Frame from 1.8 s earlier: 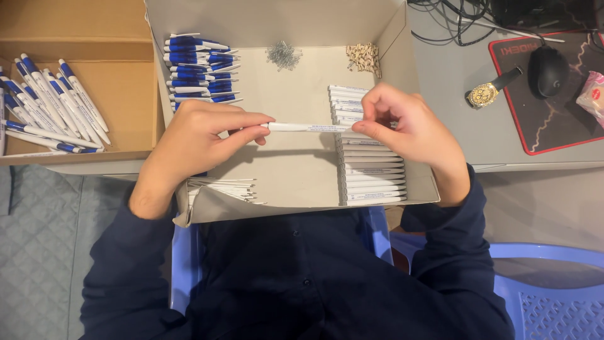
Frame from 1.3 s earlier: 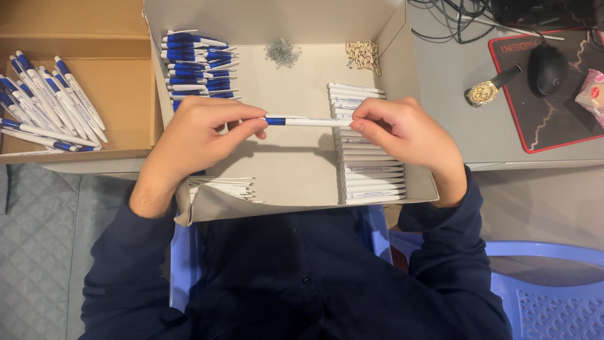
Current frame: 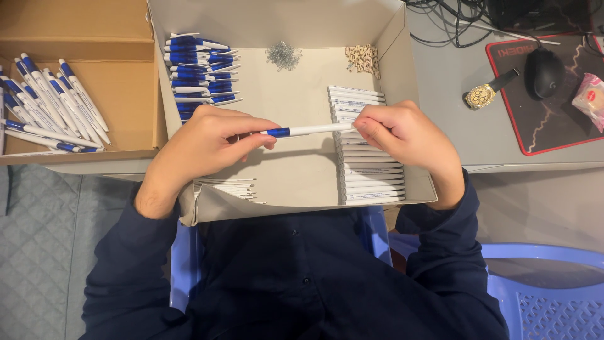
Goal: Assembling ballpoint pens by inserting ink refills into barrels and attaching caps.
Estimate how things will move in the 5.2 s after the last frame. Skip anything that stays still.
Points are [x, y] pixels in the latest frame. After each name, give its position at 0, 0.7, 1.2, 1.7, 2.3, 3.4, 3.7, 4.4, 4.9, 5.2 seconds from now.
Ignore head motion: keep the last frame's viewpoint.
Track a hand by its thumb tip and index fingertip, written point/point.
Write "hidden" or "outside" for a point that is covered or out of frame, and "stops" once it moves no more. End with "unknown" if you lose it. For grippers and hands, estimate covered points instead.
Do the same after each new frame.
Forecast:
left hand: [268, 137]/[280, 131] [265, 135]/[278, 136] [265, 133]/[276, 141] [264, 132]/[273, 143] [264, 131]/[269, 149] [272, 153]/[284, 126] [269, 150]/[277, 135] [270, 147]/[275, 139] [268, 143]/[276, 141] [267, 139]/[277, 143]
right hand: [358, 115]/[370, 141] [357, 117]/[366, 140] [358, 118]/[359, 137] [357, 119]/[357, 136] [355, 125]/[355, 132] [357, 123]/[357, 139] [356, 123]/[360, 145] [355, 125]/[355, 143] [354, 130]/[352, 139] [355, 133]/[352, 135]

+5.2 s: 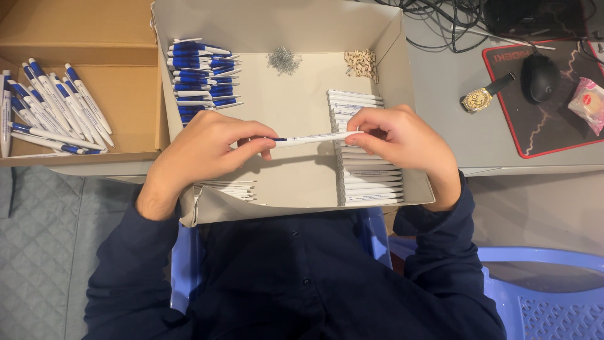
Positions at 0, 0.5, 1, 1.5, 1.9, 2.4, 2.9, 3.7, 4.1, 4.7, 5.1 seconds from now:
right hand: [353, 135]/[351, 137] [351, 139]/[350, 135] [356, 127]/[356, 146] [354, 128]/[357, 148] [354, 130]/[354, 145] [354, 134]/[350, 138] [353, 139]/[349, 137] [352, 126]/[357, 149] [356, 125]/[357, 147] [355, 131]/[350, 143] [353, 136]/[348, 137]

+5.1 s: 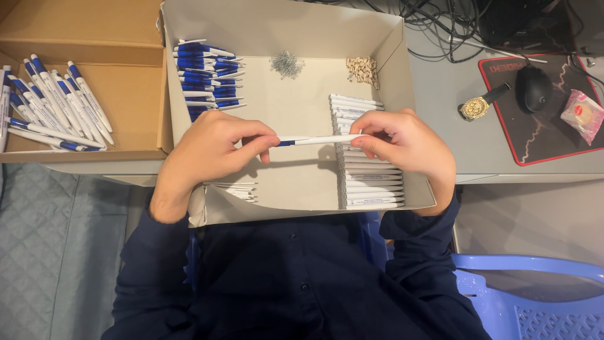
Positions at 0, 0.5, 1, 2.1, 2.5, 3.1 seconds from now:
white pen barrel: [329, 139] [330, 134] [331, 136] [331, 136] [330, 137] [334, 127]
blue pen cap with white clip: [285, 142] [283, 137] [284, 139] [284, 140] [285, 140] [283, 122]
left hand: [269, 138]/[276, 149] [279, 155]/[284, 137] [275, 148]/[284, 136] [276, 146]/[285, 143] [274, 142]/[279, 150] [268, 120]/[273, 139]

